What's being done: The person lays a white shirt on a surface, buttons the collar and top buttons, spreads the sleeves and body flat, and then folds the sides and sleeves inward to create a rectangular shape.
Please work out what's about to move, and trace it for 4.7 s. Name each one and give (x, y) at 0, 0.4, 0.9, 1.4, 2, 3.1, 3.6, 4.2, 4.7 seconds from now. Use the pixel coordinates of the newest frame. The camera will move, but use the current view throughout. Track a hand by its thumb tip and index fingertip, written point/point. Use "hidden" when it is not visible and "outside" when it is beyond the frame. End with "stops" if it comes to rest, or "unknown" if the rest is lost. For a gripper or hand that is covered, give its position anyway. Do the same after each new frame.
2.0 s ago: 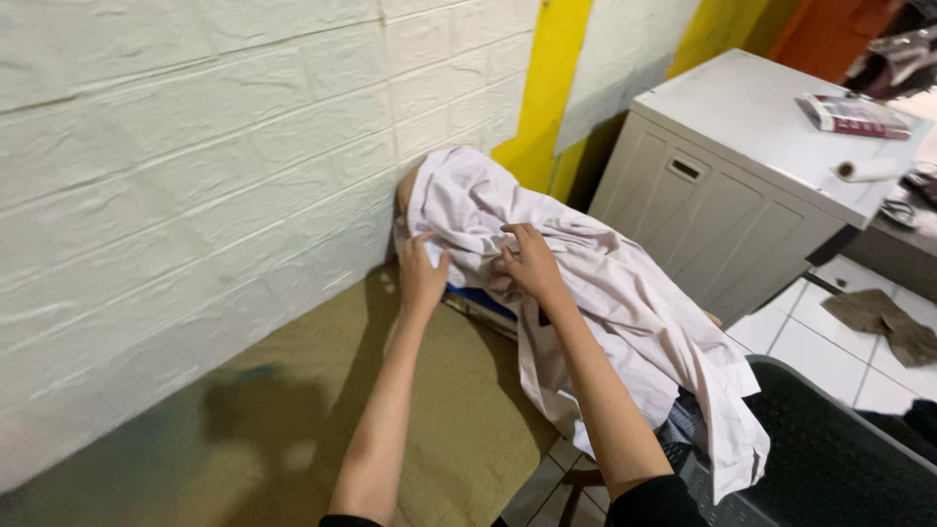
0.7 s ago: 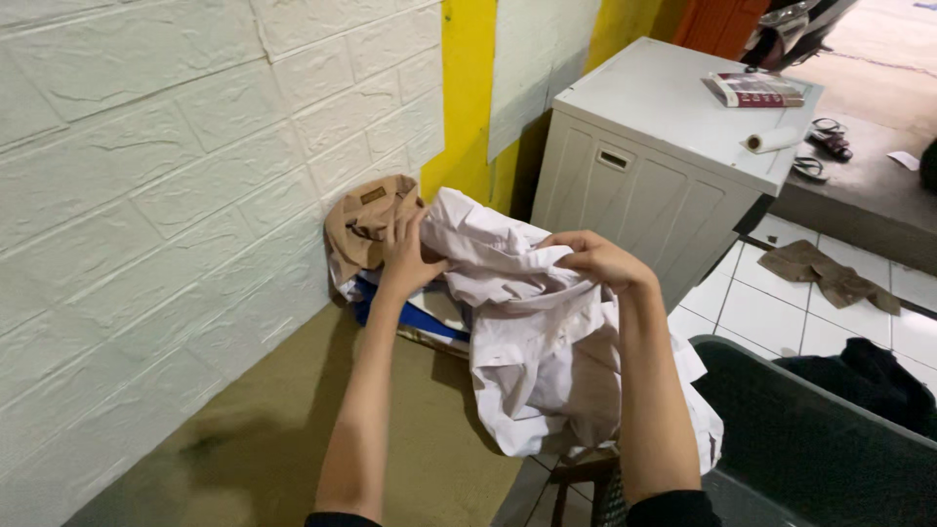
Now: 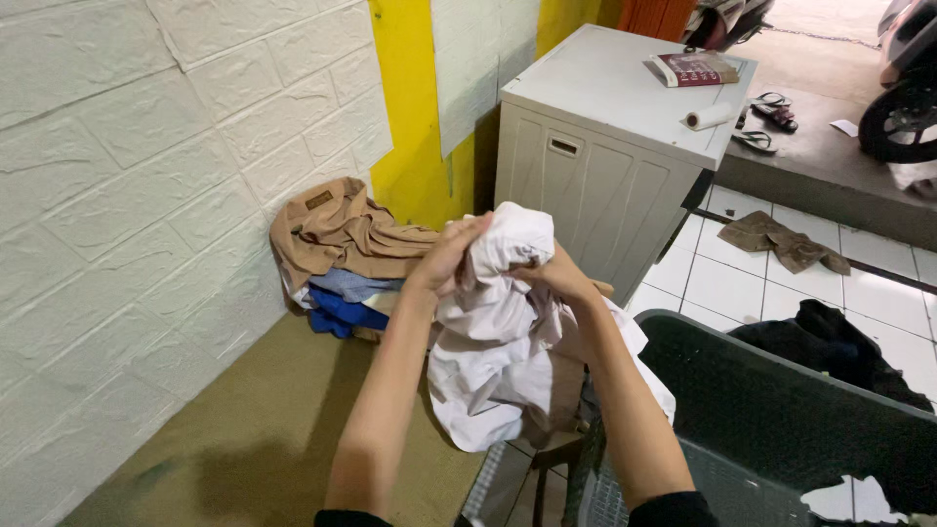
white button-up shirt: (505, 329) (511, 313) (361, 404) outside outside outside outside outside outside
left hand: (488, 221)/(509, 229) (491, 293)/(476, 250) (312, 386)/(293, 328) outside outside outside outside outside outside
right hand: (510, 275)/(509, 231) (517, 228)/(512, 197) (289, 271)/(277, 238) outside/(47, 512) (158, 510)/(144, 487) (257, 364)/(260, 354) (218, 467)/(239, 428) (279, 507)/(275, 480) (238, 415)/(238, 410)

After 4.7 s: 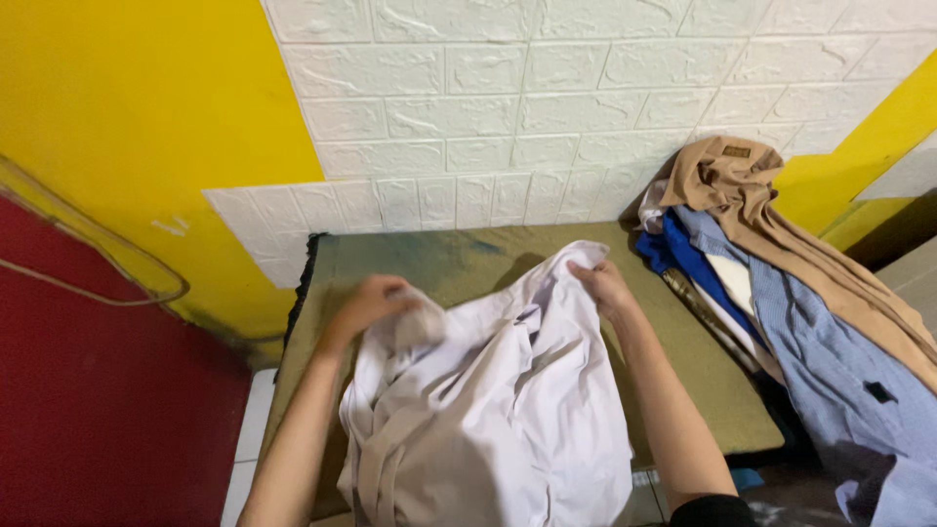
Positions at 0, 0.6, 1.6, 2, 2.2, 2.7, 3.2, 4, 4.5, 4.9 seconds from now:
white button-up shirt: (495, 410) (490, 376) (489, 356) (491, 345) (492, 348) (494, 359) (488, 360) (492, 356) (493, 368) (486, 370)
left hand: (414, 303)/(409, 297) (415, 294)/(406, 274) (391, 255)/(390, 245) (388, 244)/(370, 242) (389, 231)/(377, 239) (384, 242)/(376, 246) (381, 236)/(376, 246) (397, 252)/(392, 246) (440, 282)/(439, 266) (397, 268)/(389, 257)
right hand: (569, 268)/(567, 265) (567, 265)/(571, 265) (578, 258)/(572, 243) (598, 232)/(599, 222) (595, 235)/(593, 228) (606, 248)/(603, 238) (583, 245)/(579, 248) (559, 254)/(571, 234) (510, 272)/(516, 249) (542, 258)/(558, 240)

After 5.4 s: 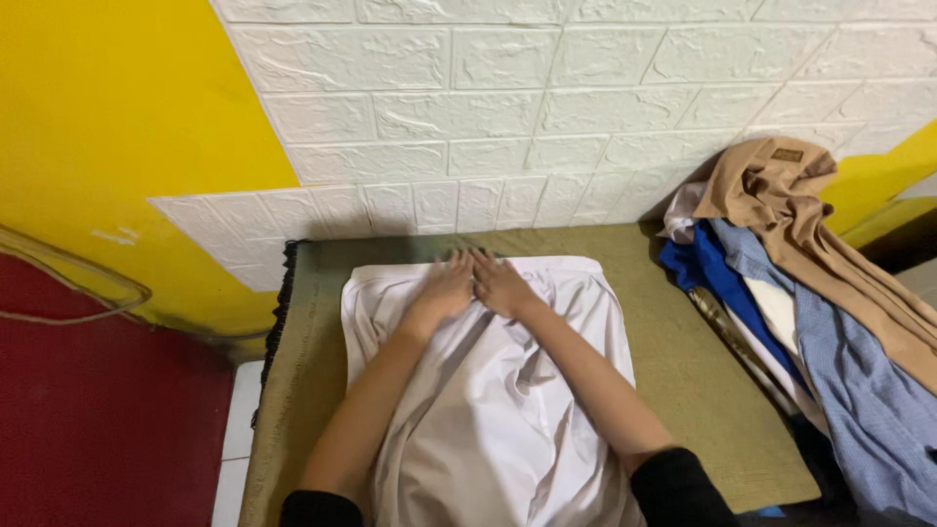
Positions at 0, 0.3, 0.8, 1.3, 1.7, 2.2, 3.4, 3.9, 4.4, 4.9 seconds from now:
white button-up shirt: (490, 398) (493, 406) (495, 410) (496, 433) (494, 440) (502, 443) (500, 427) (502, 431) (500, 436) (499, 442)
left hand: (472, 289)/(468, 257) (407, 292)/(398, 267) (381, 284)/(363, 276) (482, 344)/(484, 338) (496, 370)/(480, 366) (499, 355)/(488, 356) (491, 336)/(492, 335) (499, 340)/(492, 341) stops
right hand: (477, 286)/(477, 260) (549, 285)/(555, 261) (578, 279)/(584, 279) (514, 347)/(513, 333) (515, 356)/(516, 344) (522, 344)/(522, 337) (506, 337)/(504, 335) (508, 342)/(506, 342) (518, 342)/(520, 337) (506, 348)/(504, 339)

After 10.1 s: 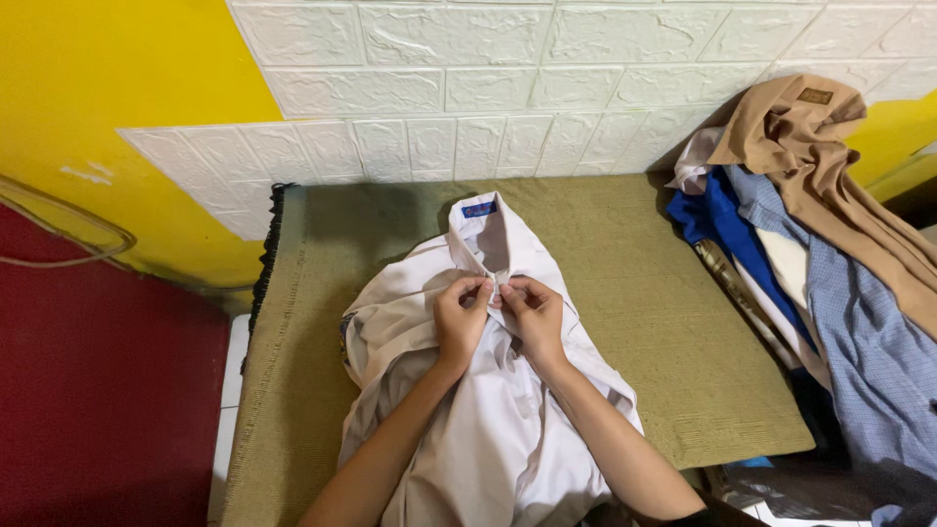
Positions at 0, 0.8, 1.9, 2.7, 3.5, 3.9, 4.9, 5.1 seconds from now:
white button-up shirt: (490, 388) (489, 387) (488, 390) (490, 392) (490, 390) (492, 383) (489, 377) (491, 351)
left hand: (489, 284)/(487, 284) (484, 285)/(486, 284) (476, 280)/(484, 293) (485, 285)/(485, 285) (488, 288)/(483, 293) (493, 283)/(482, 287) (438, 268)/(425, 252) (419, 223)/(410, 226)
right hand: (504, 289)/(502, 287) (500, 288)/(498, 286) (484, 299)/(488, 292) (490, 299)/(494, 291) (496, 304)/(502, 301) (508, 290)/(503, 295) (536, 272)/(544, 253) (565, 241)/(569, 229)

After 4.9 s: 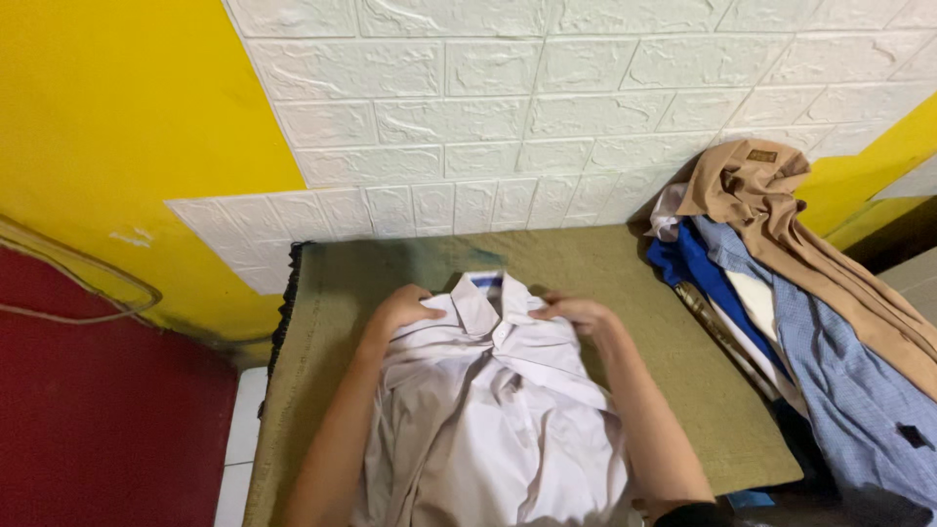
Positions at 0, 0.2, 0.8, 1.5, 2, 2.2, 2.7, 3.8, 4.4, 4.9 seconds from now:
white button-up shirt: (495, 417) (495, 391) (485, 379) (493, 390) (486, 398) (483, 393) (484, 386) (483, 384) (481, 390) (483, 379)
left hand: (442, 314)/(429, 299) (424, 273)/(415, 276) (470, 292)/(471, 295) (472, 296)/(468, 296) (477, 300)/(476, 299) (474, 311)/(474, 307) (473, 310)/(473, 304) (471, 310)/(472, 313) (481, 315)/(473, 309) (416, 275)/(382, 250)
right hand: (534, 314)/(540, 296) (559, 285)/(561, 273) (515, 302)/(515, 291) (520, 301)/(520, 296) (487, 310)/(489, 304) (483, 311)/(486, 305) (485, 311)/(482, 309) (475, 319)/(479, 316) (491, 319)/(485, 319) (523, 277)/(533, 246)

